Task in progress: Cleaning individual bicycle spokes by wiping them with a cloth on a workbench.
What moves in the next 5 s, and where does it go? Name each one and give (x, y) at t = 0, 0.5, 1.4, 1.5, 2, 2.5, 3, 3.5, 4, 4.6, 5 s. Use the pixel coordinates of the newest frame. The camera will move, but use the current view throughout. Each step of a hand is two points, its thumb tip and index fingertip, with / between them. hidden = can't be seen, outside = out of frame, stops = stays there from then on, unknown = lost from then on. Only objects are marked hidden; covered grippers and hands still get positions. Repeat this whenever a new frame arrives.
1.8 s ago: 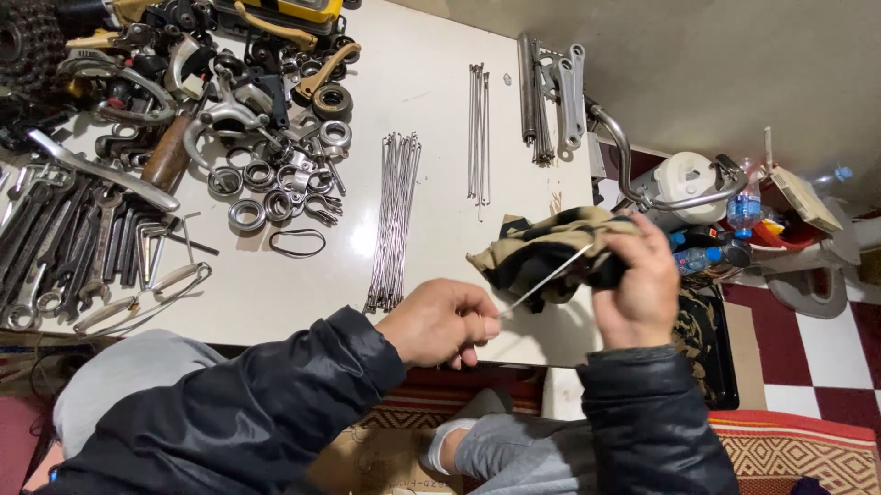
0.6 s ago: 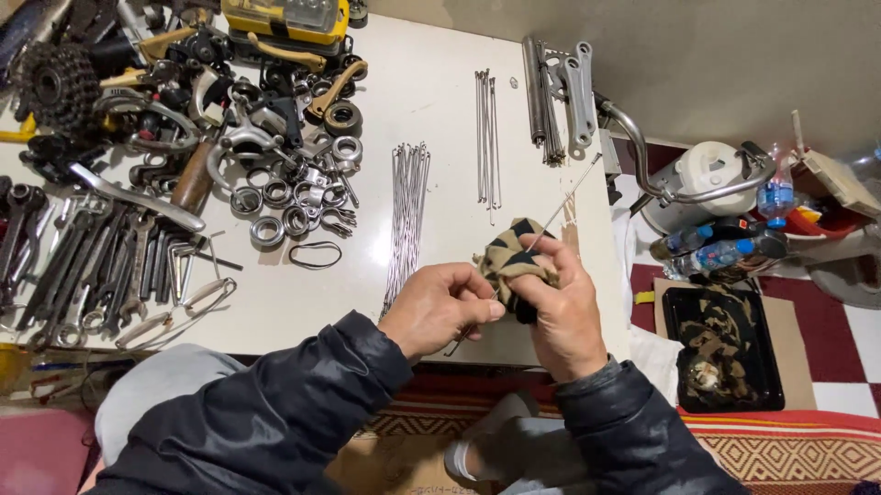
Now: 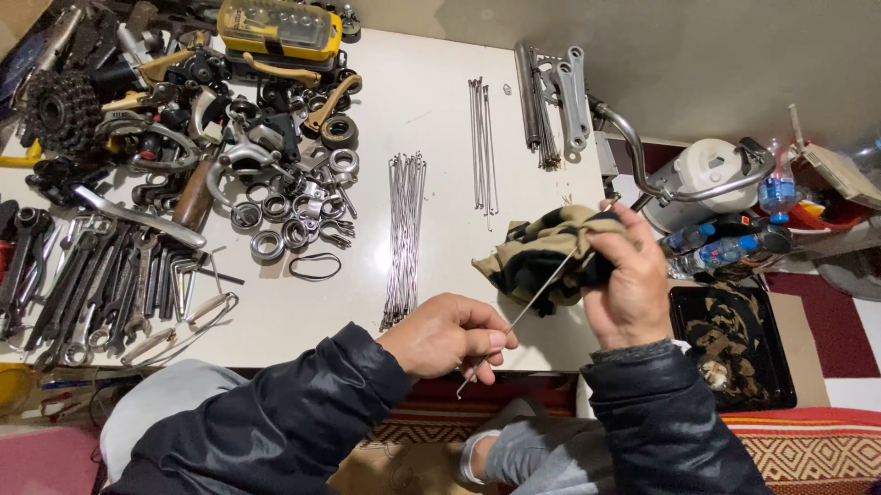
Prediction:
thin silver bicycle spoke: (534, 298) (527, 289) (533, 316) (530, 313) (518, 304) (535, 323) (536, 329) (535, 315) (499, 280) (531, 322) (531, 328)
tan and black striped cloth: (551, 254) (536, 267) (552, 254) (552, 255) (526, 270) (548, 259) (547, 259) (546, 258) (509, 274) (542, 255) (540, 255)
left hand: (501, 339)/(508, 342) (499, 335)/(506, 338) (507, 368)/(505, 363) (506, 366)/(495, 356) (500, 343)/(511, 350) (503, 384)/(499, 387) (507, 381)/(516, 388) (514, 372)/(498, 364) (498, 325)/(491, 320) (495, 385)/(510, 400) (498, 391)/(515, 400)
right hand: (592, 235)/(609, 201) (563, 252)/(576, 210) (605, 231)/(625, 198) (601, 234)/(621, 201) (551, 256)/(561, 214) (608, 247)/(605, 207) (608, 249)/(603, 208) (599, 241)/(603, 207) (501, 294)/(508, 242) (593, 237)/(595, 208) (590, 248)/(582, 207)

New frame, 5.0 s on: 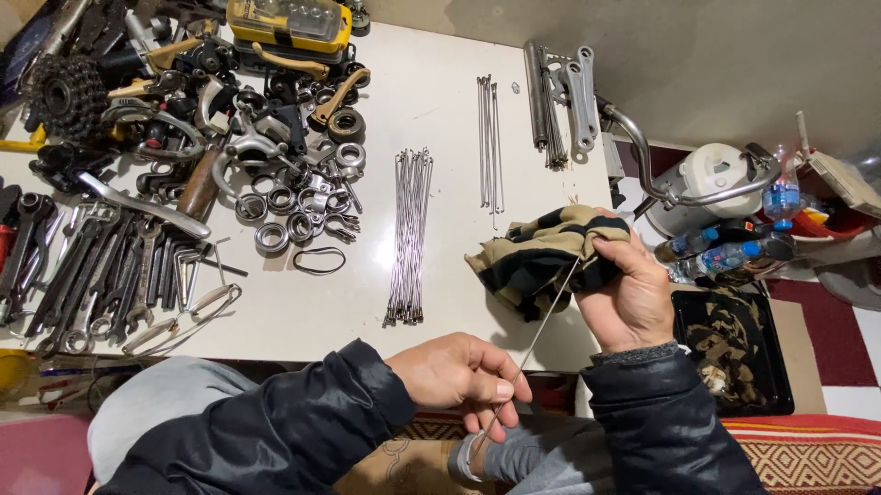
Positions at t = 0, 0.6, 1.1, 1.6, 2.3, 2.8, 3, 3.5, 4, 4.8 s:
thin silver bicycle spoke: (538, 329) (541, 323) (541, 322) (548, 328) (547, 315) (535, 307) (531, 300) (539, 313) (523, 298) (526, 294)
tan and black striped cloth: (549, 256) (552, 255) (551, 256) (554, 256) (559, 254) (552, 255) (541, 262) (555, 257) (528, 268) (534, 265)
left hand: (503, 391)/(520, 401) (513, 384)/(501, 382) (517, 389)/(496, 383) (514, 386)/(523, 397) (506, 374)/(520, 374) (510, 375)/(488, 364) (505, 354)/(498, 351) (506, 373)/(495, 363) (501, 341)/(509, 347) (500, 342)/(501, 342)
right hand: (601, 250)/(594, 208) (611, 247)/(606, 211) (613, 247)/(608, 214) (616, 247)/(613, 214) (615, 237)/(620, 207) (605, 242)/(612, 213) (578, 251)/(583, 215) (611, 243)/(616, 212) (556, 259)/(560, 217) (564, 259)/(571, 214)

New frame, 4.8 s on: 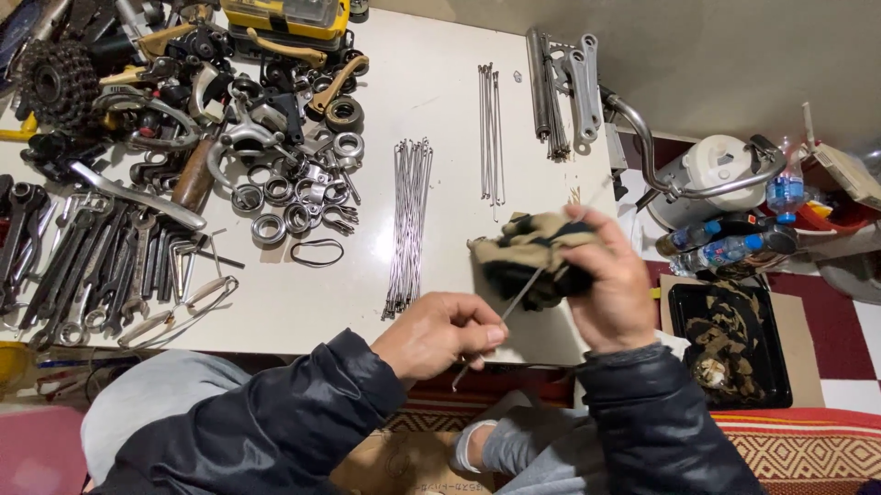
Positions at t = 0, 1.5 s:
thin silver bicycle spoke: (527, 286) (541, 304)
tan and black striped cloth: (535, 257) (555, 250)
left hand: (500, 334)/(501, 334) (506, 360)/(498, 352)
right hand: (567, 251)/(575, 205) (609, 238)/(621, 201)

